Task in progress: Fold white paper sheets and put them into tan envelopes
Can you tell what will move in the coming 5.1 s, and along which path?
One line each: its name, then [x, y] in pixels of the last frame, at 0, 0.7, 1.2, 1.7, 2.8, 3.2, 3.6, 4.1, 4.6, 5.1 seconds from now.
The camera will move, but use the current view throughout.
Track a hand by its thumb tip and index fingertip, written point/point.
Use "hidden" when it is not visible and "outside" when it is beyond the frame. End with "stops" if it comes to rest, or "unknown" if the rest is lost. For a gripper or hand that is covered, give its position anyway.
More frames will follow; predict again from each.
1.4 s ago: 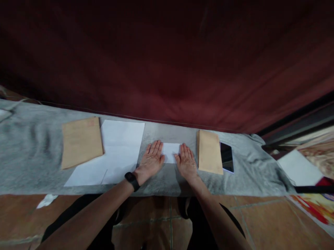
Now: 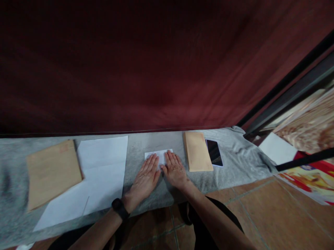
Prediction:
small folded white paper: [158, 161] [158, 161] [157, 154] [156, 161] [152, 165] stops
left hand: [158, 172]/[158, 158] [147, 159]/[144, 153] [149, 155]/[147, 157] [150, 158]/[148, 150] [141, 161]/[139, 153] [140, 161]/[137, 153] [160, 168]/[157, 156] [156, 168]/[149, 156] [152, 168]/[149, 156] [153, 167]/[152, 156]
right hand: [162, 166]/[166, 154] [161, 165]/[165, 154] [158, 160]/[162, 148] unknown

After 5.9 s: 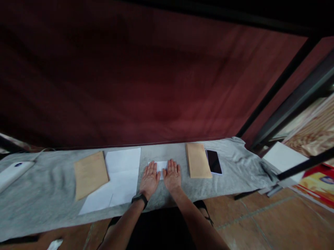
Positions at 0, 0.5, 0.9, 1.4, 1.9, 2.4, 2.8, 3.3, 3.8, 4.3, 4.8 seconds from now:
small folded white paper: [161, 171] [161, 170] [161, 170] [160, 169] [161, 170] [159, 170] [160, 170] [160, 170] [161, 169] [161, 169] [167, 161]
left hand: [159, 173]/[157, 164] [159, 173]/[156, 165] [159, 173]/[156, 165] [157, 174]/[156, 165] [159, 174]/[152, 166] [165, 177]/[161, 168] [161, 182]/[158, 171] [165, 184]/[165, 175] [155, 183]/[162, 176] [157, 180]/[161, 179] [154, 173]/[147, 167]
right hand: [165, 170]/[170, 162] [167, 172]/[171, 163] [166, 172]/[171, 163] [160, 174]/[162, 165] [167, 174]/[170, 165] [170, 171]/[169, 164] [173, 174]/[172, 166] [169, 180]/[166, 172] [169, 180]/[166, 171] [167, 180]/[166, 171] [169, 167]/[164, 166]

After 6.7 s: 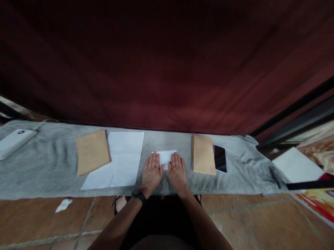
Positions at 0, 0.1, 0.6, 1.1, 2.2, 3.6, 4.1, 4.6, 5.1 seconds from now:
left hand: [163, 166]/[159, 155] [162, 166]/[158, 155] [161, 166]/[159, 156] [164, 164]/[160, 155] [166, 173]/[162, 160] [167, 167]/[167, 157] [161, 164]/[158, 154] [157, 161]/[153, 152] [153, 161]/[154, 154]
right hand: [170, 165]/[173, 155] [170, 164]/[172, 155] [166, 162]/[168, 153] [171, 163]/[174, 153] [175, 159]/[172, 159] [175, 163]/[174, 156] [172, 164]/[175, 155] stops

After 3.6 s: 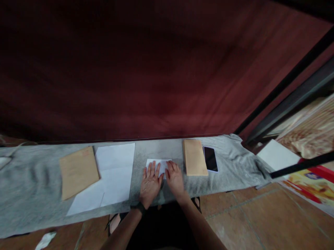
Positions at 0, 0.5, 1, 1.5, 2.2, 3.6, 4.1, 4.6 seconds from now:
left hand: [161, 175]/[159, 165] [155, 173]/[151, 164] [150, 171]/[145, 163] [146, 172]/[146, 164] [159, 175]/[160, 164] [156, 174]/[150, 164] [153, 172]/[148, 162] [140, 172]/[140, 164]
right hand: [168, 170]/[167, 163] [166, 172]/[168, 162] [166, 172]/[168, 162] [165, 172]/[166, 163] [163, 169]/[163, 162] [169, 165]/[167, 159] [170, 164]/[166, 161] [171, 176]/[166, 176]

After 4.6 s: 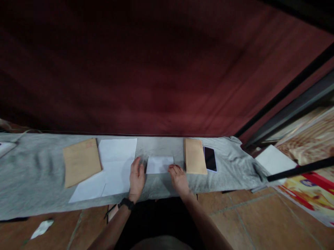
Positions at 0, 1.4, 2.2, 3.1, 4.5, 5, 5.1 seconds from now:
small folded white paper: [160, 165] [161, 166] [160, 166] [160, 167] [161, 166] [168, 159] [166, 161]
left hand: [142, 166]/[142, 159] [160, 173]/[157, 162] [163, 170]/[162, 160] [159, 179]/[156, 166] [152, 168]/[150, 164] [155, 163]/[154, 160] [158, 168]/[155, 163]
right hand: [171, 173]/[166, 171] [166, 169]/[169, 159] [167, 169]/[169, 159] [167, 168]/[169, 159] [161, 184]/[164, 171] [169, 166]/[164, 168] [168, 166]/[164, 169]

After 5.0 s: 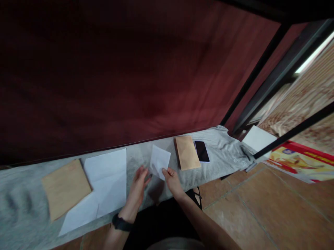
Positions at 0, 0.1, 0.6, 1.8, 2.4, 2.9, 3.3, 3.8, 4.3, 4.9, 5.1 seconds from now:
small folded white paper: [160, 162] [158, 164] [156, 171] [156, 171] [156, 171] [156, 171] [155, 173] [155, 172] [156, 170] [154, 171] [159, 176]
left hand: [147, 170]/[147, 166] [152, 174]/[148, 169] [146, 176]/[140, 167] [163, 174]/[158, 166] [154, 178]/[152, 167] [155, 178]/[152, 167] [155, 183]/[152, 171] [154, 183]/[149, 173] [147, 173]/[149, 170] [163, 183]/[167, 176] [155, 181]/[152, 172]
right hand: [162, 169]/[157, 172] [160, 170]/[157, 173] [167, 169]/[169, 171] [161, 177]/[158, 166] [156, 173]/[154, 166] [160, 172]/[160, 163] [161, 173]/[162, 162] [161, 173]/[163, 162] [161, 172]/[162, 162] [164, 169]/[158, 168] [167, 171]/[163, 170]

